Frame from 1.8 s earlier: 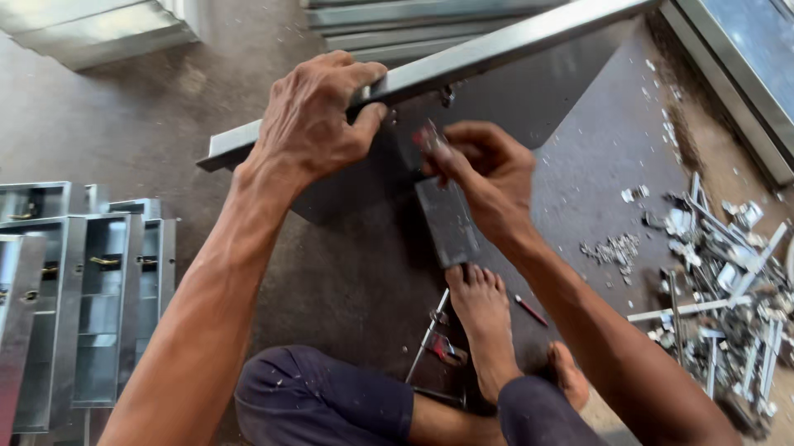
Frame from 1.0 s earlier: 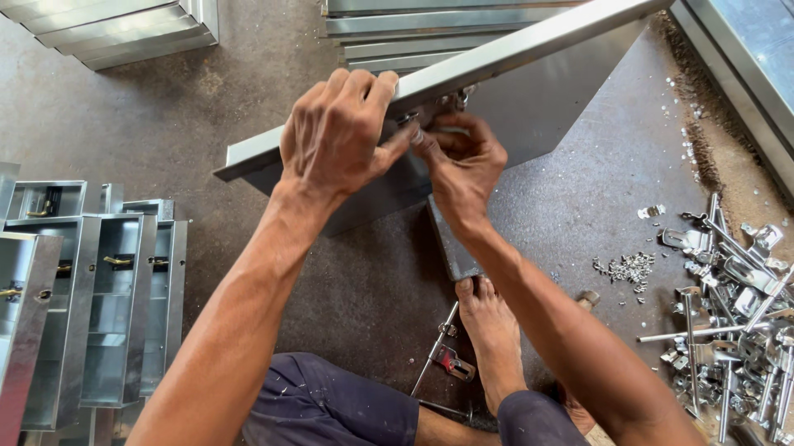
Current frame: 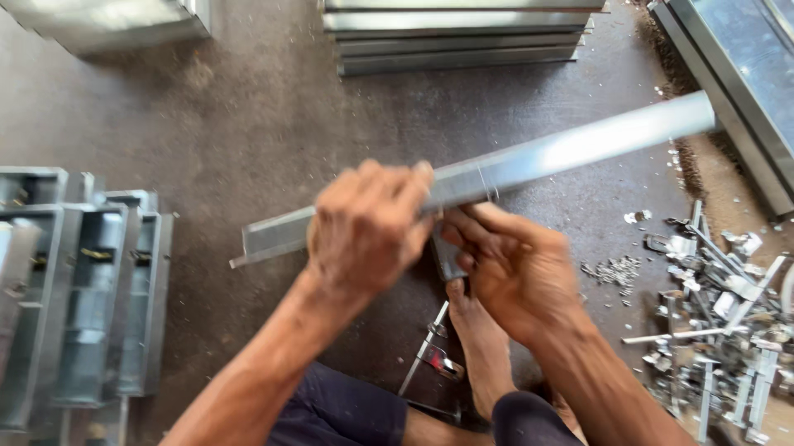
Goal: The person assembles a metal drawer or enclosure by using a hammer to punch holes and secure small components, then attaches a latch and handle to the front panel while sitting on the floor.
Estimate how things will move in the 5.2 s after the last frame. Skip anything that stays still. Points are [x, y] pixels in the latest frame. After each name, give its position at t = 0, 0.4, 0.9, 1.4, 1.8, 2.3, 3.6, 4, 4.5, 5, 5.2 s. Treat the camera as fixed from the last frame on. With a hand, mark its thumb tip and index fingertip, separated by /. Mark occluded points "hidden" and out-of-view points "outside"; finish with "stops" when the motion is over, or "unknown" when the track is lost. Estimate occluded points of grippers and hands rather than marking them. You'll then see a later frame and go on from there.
galvanized metal door panel with latch: [478, 180] [477, 201] [466, 195] [450, 214] [466, 216] [462, 204] [469, 208] [473, 169] [479, 188] [481, 179] [472, 184]
wooden-handled hammer: [580, 316] [580, 316] [572, 312] [566, 309] [615, 400] [503, 307] [589, 337] [573, 302] [572, 304] [572, 305] [582, 325]
left hand: [425, 211]/[420, 176] [471, 301]/[464, 296] [438, 252]/[446, 254] [451, 302]/[452, 300] [451, 309]/[457, 303] [452, 307]/[455, 299] [453, 277]/[453, 275] [412, 199]/[433, 198] [431, 260]/[453, 260] [379, 203]/[360, 221] [396, 239]/[364, 237]
right hand: [486, 211]/[461, 202] [496, 253]/[494, 256] [527, 268]/[525, 260] [564, 318]/[583, 300] [639, 431]/[639, 420] [538, 351]/[553, 372] [619, 381]/[636, 373] [419, 251]/[423, 203] [497, 279]/[500, 248] [597, 340]/[617, 334] [604, 366]/[607, 360]

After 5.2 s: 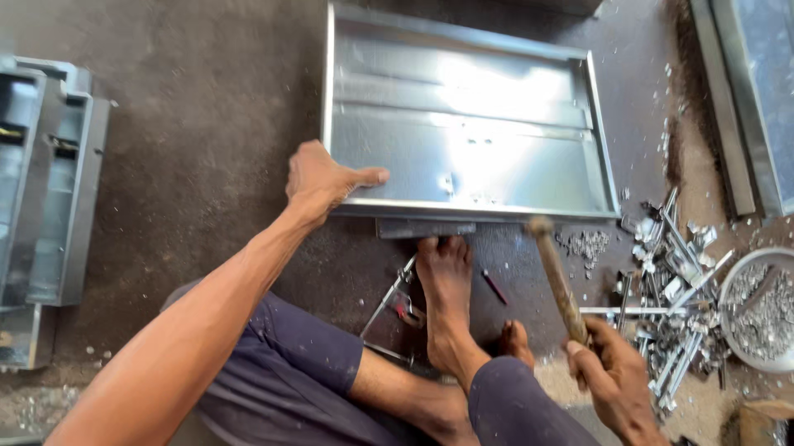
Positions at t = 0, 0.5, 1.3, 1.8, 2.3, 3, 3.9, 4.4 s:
galvanized metal door panel with latch: [465, 121] [468, 114] [485, 102] [458, 94] [510, 34] [485, 125] [440, 152] [440, 152]
wooden-handled hammer: [561, 287] [479, 237] [536, 261] [537, 241] [560, 271] stops
sliding latch bolt with handle: [395, 299] [395, 299] [395, 299] [395, 299] [395, 299] [397, 276] [306, 246] [310, 173]
small metal latch bracket: hidden hidden hidden hidden [467, 74] [384, 126] [392, 166] [392, 166]
left hand: [378, 174]/[339, 167] [379, 176]/[341, 162] [395, 178]/[349, 163] [342, 192]/[402, 148] [317, 86]/[339, 32] [399, 282]/[392, 256] [338, 260]/[344, 239] [309, 168]/[302, 155]
right hand: [571, 327]/[572, 320] [515, 285]/[509, 288] [539, 318]/[533, 308] [541, 266]/[557, 247] [485, 286]/[485, 265] [610, 285]/[567, 214] [578, 221]/[584, 212] [595, 228]/[596, 217]

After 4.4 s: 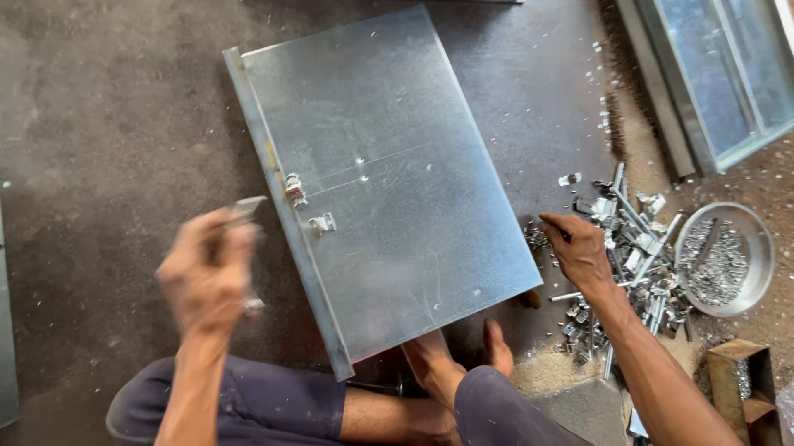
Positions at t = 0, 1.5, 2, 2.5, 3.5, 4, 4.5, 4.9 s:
galvanized metal door panel with latch: [378, 188] [378, 188] [378, 188] [378, 188] [378, 188] [366, 178] [515, 132] [378, 217]
sliding latch bolt with handle: [246, 235] [343, 179] [340, 178] [342, 177] [338, 180] [352, 162] [403, 237] [436, 287]
left hand: [244, 231]/[234, 218] [359, 177]/[357, 166] [354, 179]/[354, 167] [353, 178]/[354, 157] [319, 183]/[304, 155] [335, 283]/[292, 181] [464, 276]/[547, 239] [390, 377]/[402, 372]
right hand: [548, 229]/[547, 217] [517, 160]/[522, 160] [359, 154]/[362, 154] [365, 149]/[362, 143] [372, 178]/[375, 156] [389, 165]/[378, 139] [611, 204]/[565, 170] [440, 239]/[407, 238]

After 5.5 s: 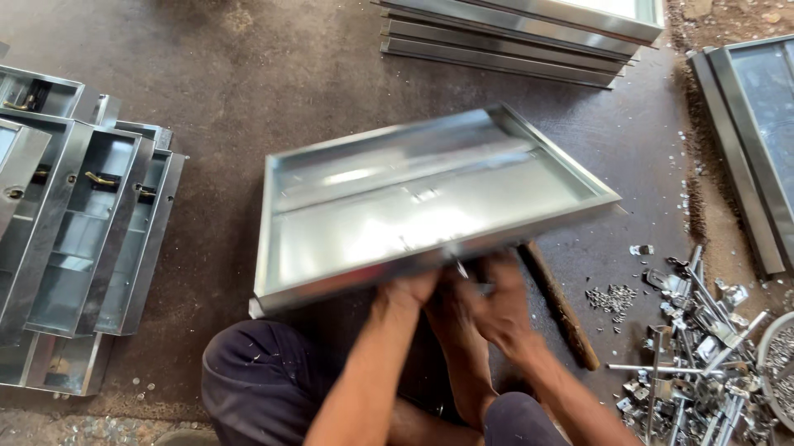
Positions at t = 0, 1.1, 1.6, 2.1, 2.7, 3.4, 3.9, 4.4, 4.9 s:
galvanized metal door panel with latch: [428, 204] [401, 209] [417, 201] [419, 205] [423, 209] [472, 218] [464, 212] [471, 207] [471, 191]
wooden-handled hammer: [558, 307] [577, 329] [514, 301] [495, 243] [542, 297] [580, 248] [579, 239] [597, 231] [541, 223]
sliding latch bolt with handle: [460, 269] [437, 305] hidden hidden hidden [486, 320] [487, 313] [489, 306] [494, 290]
left hand: [404, 225]/[419, 217] [390, 247]/[411, 241] [388, 241]/[410, 235] [386, 237]/[409, 230] [387, 233]/[412, 227] [421, 257]/[449, 249] unknown
right hand: [450, 274]/[458, 259] [588, 360]/[602, 355] [546, 366]/[546, 355] [509, 291]/[513, 316] [521, 319]/[522, 335] [556, 300]/[573, 299] [553, 296]/[568, 295] [559, 288]/[575, 284] [550, 283]/[545, 304]

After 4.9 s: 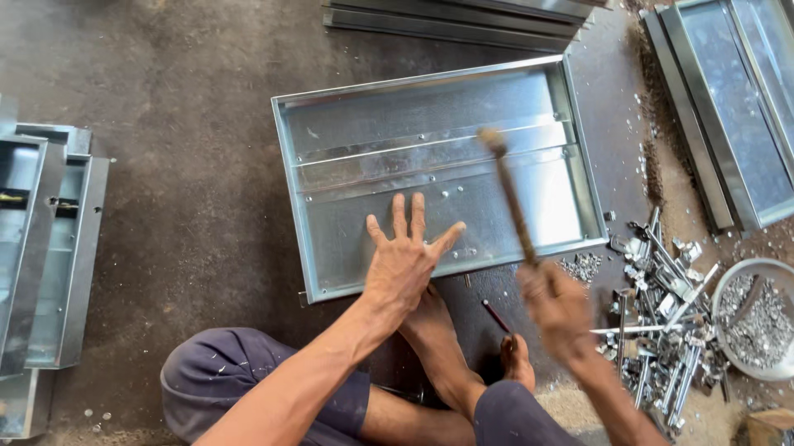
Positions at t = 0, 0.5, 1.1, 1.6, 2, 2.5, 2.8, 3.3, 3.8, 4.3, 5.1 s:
galvanized metal door panel with latch: [438, 176] [440, 180] [443, 178] [448, 173] [530, 186] outside outside outside outside outside [790, 101]
wooden-handled hammer: [514, 204] [504, 222] [593, 227] [544, 320] [544, 298] stops
sliding latch bolt with handle: [468, 281] [468, 281] [468, 281] [468, 281] [566, 264] outside outside outside hidden hidden hidden
small metal latch bracket: hidden hidden hidden hidden [528, 222] outside hidden hidden hidden hidden hidden
left hand: [415, 272]/[460, 216] [411, 270]/[461, 222] [411, 272]/[469, 217] [418, 265]/[451, 223] [502, 200]/[530, 183] [532, 246]/[548, 183] [528, 236]/[554, 186] [536, 237]/[559, 182] [538, 234]/[559, 182] [536, 227]/[560, 179] [538, 223]/[559, 179]
right hand: [529, 267]/[525, 286] [511, 276]/[517, 303] [564, 302]/[548, 299] [564, 362]/[577, 372] [631, 265]/[679, 218] outside [758, 135]/outside outside [783, 108]/outside [727, 118]/[735, 112] [724, 125]/[745, 135]

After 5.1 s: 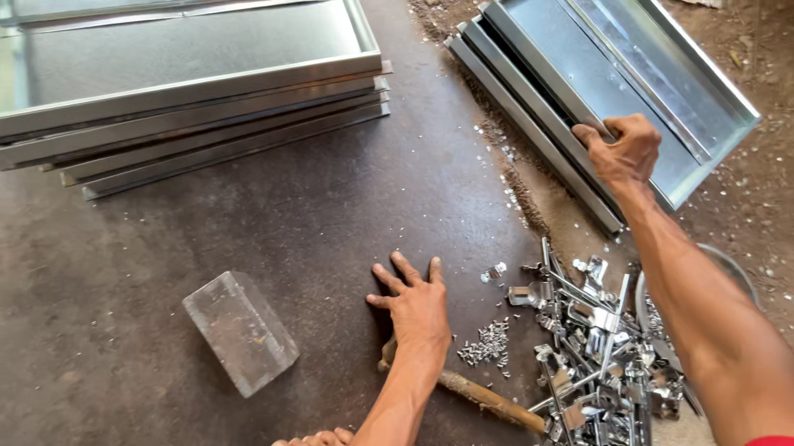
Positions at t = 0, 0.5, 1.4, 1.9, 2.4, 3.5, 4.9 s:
galvanized metal door panel with latch: [627, 87] [620, 112] stops
plain galvanized metal door panel: [186, 43] [186, 43] [345, 110] [264, 343] [239, 365] [252, 393] [252, 393]
wooden-handled hammer: [471, 391] [471, 391] [471, 391] [471, 391] [471, 391] [471, 391] outside
rectangular steel anvil block: [241, 333] [241, 333] [288, 405] hidden hidden hidden hidden
small shiny metal clip: hidden hidden hidden hidden hidden outside [491, 420]
left hand: [430, 313]/[435, 253] [435, 283]/[436, 250] outside/[282, 373] outside outside outside [488, 421]/[493, 417]
right hand: [579, 126]/[603, 129] [459, 118]/[464, 87] [280, 414]/[275, 419] [336, 390]/[345, 380] [463, 386]/[467, 394] outside outside

